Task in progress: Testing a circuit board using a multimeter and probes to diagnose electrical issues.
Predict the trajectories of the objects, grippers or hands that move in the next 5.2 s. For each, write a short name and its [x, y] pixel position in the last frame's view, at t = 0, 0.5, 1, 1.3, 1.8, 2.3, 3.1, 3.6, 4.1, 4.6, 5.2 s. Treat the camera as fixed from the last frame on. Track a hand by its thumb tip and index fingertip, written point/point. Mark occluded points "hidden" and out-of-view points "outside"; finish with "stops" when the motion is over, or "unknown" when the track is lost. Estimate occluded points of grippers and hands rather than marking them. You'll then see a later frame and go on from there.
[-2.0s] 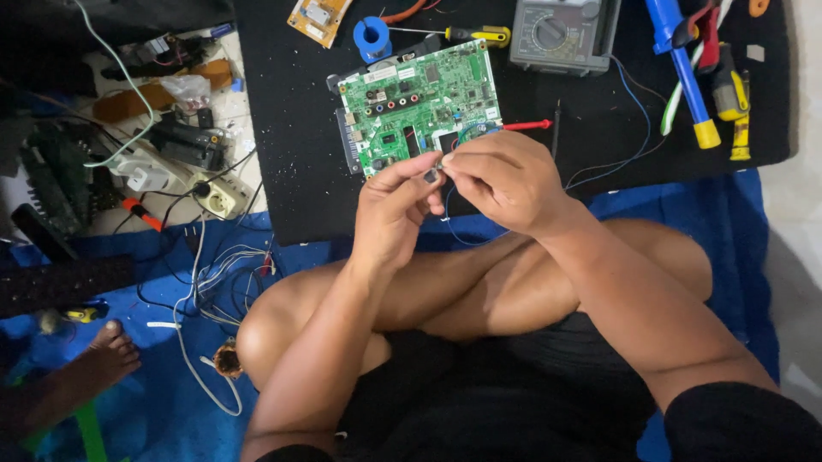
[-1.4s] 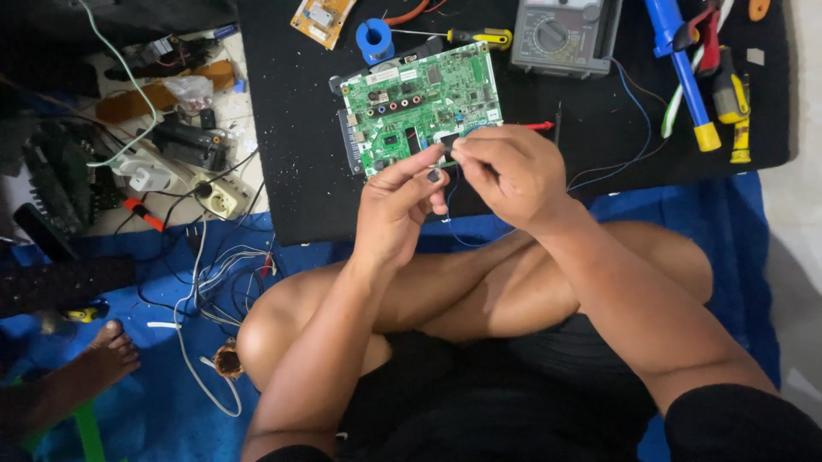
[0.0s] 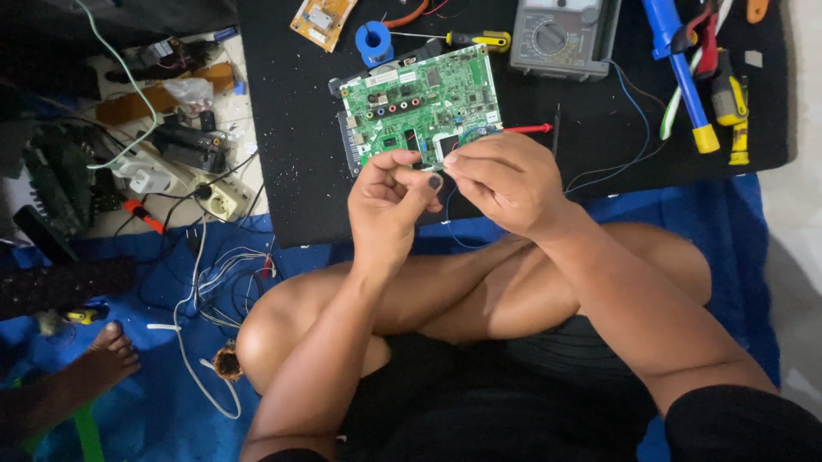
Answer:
left hand: [436, 181]/[414, 158] [431, 179]/[413, 163] [423, 178]/[419, 170] [422, 178]/[420, 169] [429, 179]/[430, 168] [444, 190]/[437, 172] [433, 179]/[429, 180] stops

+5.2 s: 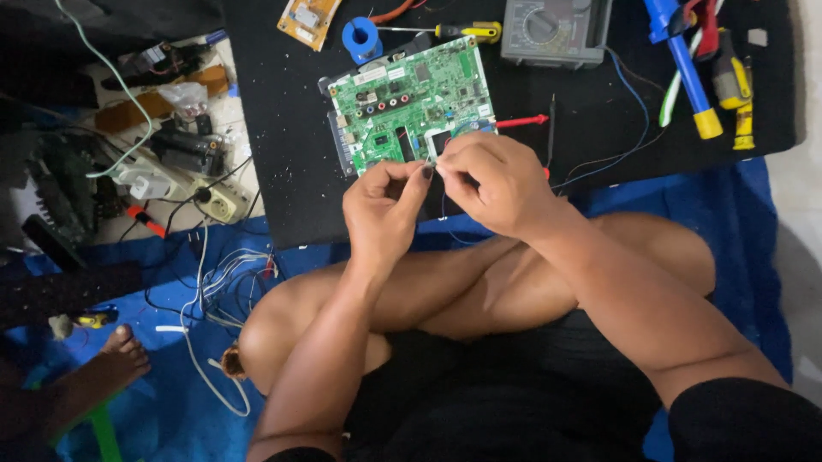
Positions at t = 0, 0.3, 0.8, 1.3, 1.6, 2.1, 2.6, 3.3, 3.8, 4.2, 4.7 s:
red utility knife: [545, 172] [514, 170] [463, 166] [501, 163] [629, 128] [636, 81] [597, 95] stops
red multimeter probe: [521, 122] [521, 122] [521, 122] [521, 122] [521, 122] [521, 122] [521, 122] [486, 154] [424, 155] [426, 154] [438, 162]
black multimeter probe: [550, 128] [550, 128] [550, 128] [550, 128] [550, 128] [550, 128] [550, 128] [508, 128] [464, 114] [461, 135] [451, 124]
tiny electronic component: [430, 162] [431, 163] [429, 165] [433, 162] [419, 148] [404, 139] [410, 142] [425, 157] hidden hidden hidden
left hand: [425, 173]/[423, 175] [427, 174]/[424, 174] [421, 171]/[425, 175] [423, 169]/[430, 170] [410, 160]/[417, 158] [399, 150]/[394, 141] [406, 158]/[400, 143] [421, 168]/[416, 155] [422, 167]/[419, 156] [426, 166]/[420, 158] [444, 176]/[435, 167]
right hand: [440, 156]/[443, 167] [440, 156]/[447, 164] [439, 148]/[449, 152] [451, 154]/[457, 161] [608, 30]/[621, 18] [644, 19]/outside [549, 125]/[559, 83] [504, 131]/[493, 117] [471, 138]/[478, 61] [475, 148]/[464, 123] [439, 159]/[455, 109]

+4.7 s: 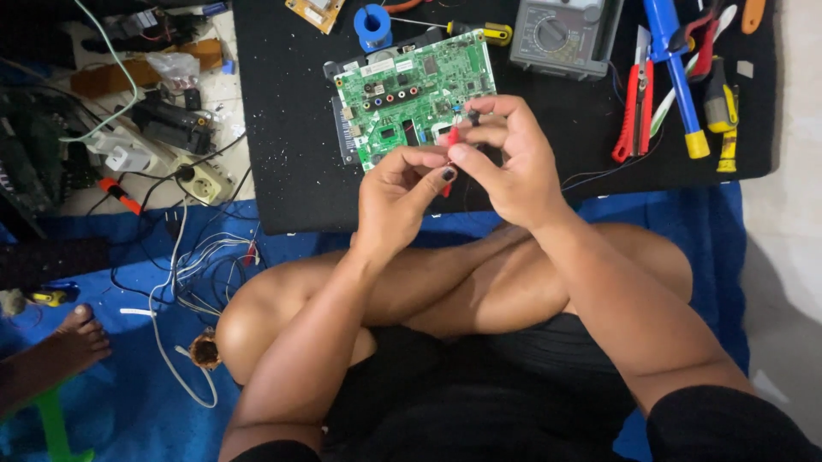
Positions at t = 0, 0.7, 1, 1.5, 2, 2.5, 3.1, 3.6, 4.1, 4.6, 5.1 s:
red multimeter probe: [451, 157] [471, 150] [471, 154] [474, 162] [471, 167] [468, 170] [481, 176] stops
black multimeter probe: [473, 118] [477, 120] [471, 125] [469, 127] [462, 133] [468, 141] [458, 157] stops
tiny electronic component: hidden [449, 159] [452, 165] [446, 159] [442, 163] [432, 161] [435, 166] stops
left hand: [451, 173]/[442, 163] [447, 169]/[439, 161] [448, 171]/[445, 164] [441, 167]/[438, 157] [438, 170]/[432, 156] [426, 164]/[415, 149] [427, 166]/[417, 150] [430, 169]/[419, 152] [431, 169]/[417, 158] stops
right hand: [450, 154]/[471, 105] [474, 156]/[479, 108] [459, 167]/[471, 112] [451, 172]/[470, 116] [447, 178]/[462, 124] [464, 167]/[463, 132] [452, 179]/[448, 151] stops

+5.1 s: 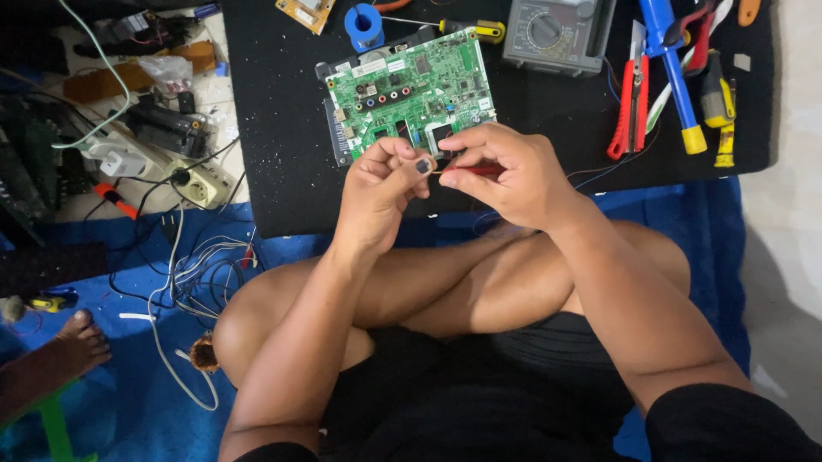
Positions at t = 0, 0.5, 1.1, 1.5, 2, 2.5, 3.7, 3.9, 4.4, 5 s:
red multimeter probe: [478, 171] [477, 169] [470, 161] [464, 154] [482, 158] [473, 165] [469, 172] [469, 173] stops
black multimeter probe: [451, 155] [450, 155] [455, 132] [457, 125] [462, 128] [449, 145] [444, 158] stops
left hand: [424, 164]/[406, 156] [424, 163]/[406, 156] [422, 155]/[401, 149] [436, 162]/[412, 159] [444, 174]/[424, 153] [443, 183]/[428, 153] [422, 168]/[406, 153] stops
right hand: [445, 176]/[446, 147] [444, 176]/[447, 149] [444, 180]/[449, 128] [448, 172]/[457, 111] [458, 176]/[464, 119] [448, 174]/[447, 134] [448, 180]/[441, 148] [446, 182]/[440, 151] stops

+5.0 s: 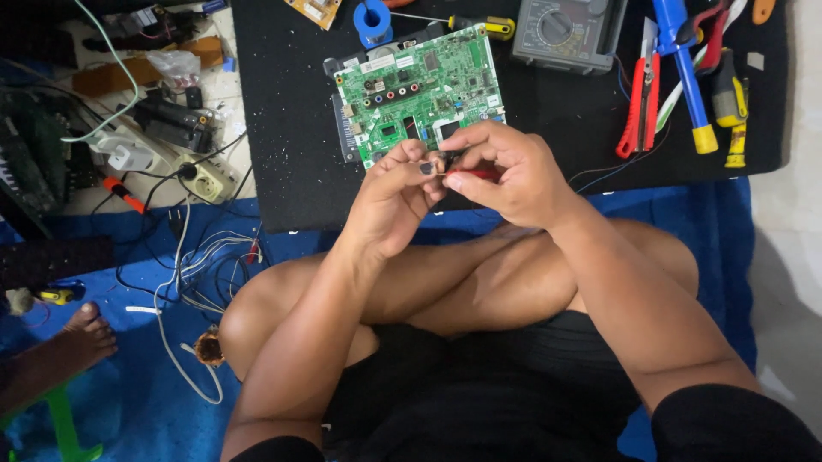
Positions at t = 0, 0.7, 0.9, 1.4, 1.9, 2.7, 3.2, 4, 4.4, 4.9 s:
red multimeter probe: [475, 175] [478, 167] [478, 166] [476, 165] [476, 166] [471, 169] [472, 169] [478, 159] [479, 151] [480, 150]
black multimeter probe: [452, 157] [456, 146] [454, 148] [451, 151] [450, 151] [448, 152] [448, 152] [455, 134] [460, 124] [464, 120]
tiny electronic component: [438, 167] [428, 155] [430, 157] [434, 158] [434, 159] [432, 160] [434, 160] [425, 148] [444, 163] [443, 156]
left hand: [431, 165]/[414, 154] [420, 158]/[398, 151] [422, 159]/[398, 153] [427, 161]/[399, 154] [426, 158]/[399, 152] [426, 161]/[398, 157] [426, 161]/[396, 160] [422, 153]/[384, 157] [449, 168]/[412, 167] [438, 160]/[427, 147]
right hand: [453, 181]/[449, 150] [454, 174]/[451, 142] [454, 172]/[448, 143] [451, 171]/[445, 144] [452, 172]/[443, 139] [445, 178]/[442, 143] [444, 178]/[442, 147] [453, 169]/[450, 127] [455, 167]/[457, 112] [456, 163]/[462, 107]

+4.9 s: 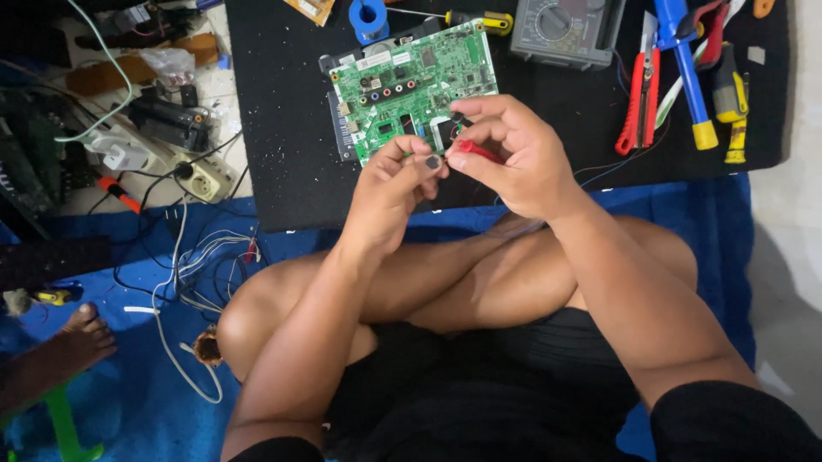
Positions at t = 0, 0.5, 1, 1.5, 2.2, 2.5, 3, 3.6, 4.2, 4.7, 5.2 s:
red multimeter probe: [478, 151] [464, 146] [498, 140] [529, 134] stops
red-handled pliers: [708, 28] [708, 28] [708, 28] [701, 17] outside [770, 103] outside [757, 170] [657, 139] [500, 110] [475, 123]
tiny electronic component: [441, 157] [442, 159] [426, 148] [414, 134] hidden hidden hidden hidden hidden [433, 89] [444, 93]
left hand: [435, 160]/[425, 148] [435, 166]/[431, 153] [414, 150]/[409, 137] [405, 140]/[398, 122] [346, 125]/[337, 111] [336, 126]/[327, 120] [452, 111]/[446, 98] [378, 137]/[369, 128] [397, 144]/[391, 127] [430, 97]/[417, 82] [443, 100]/[429, 87]
right hand: [453, 162]/[458, 107] [455, 160]/[460, 107] [537, 70]/[542, 69] [672, 21]/[689, 6] outside [763, 122]/[787, 94] [747, 209]/[722, 228] outside/[750, 190] [709, 129]/[645, 162] [523, 95]/[502, 131] [481, 116]/[476, 150]

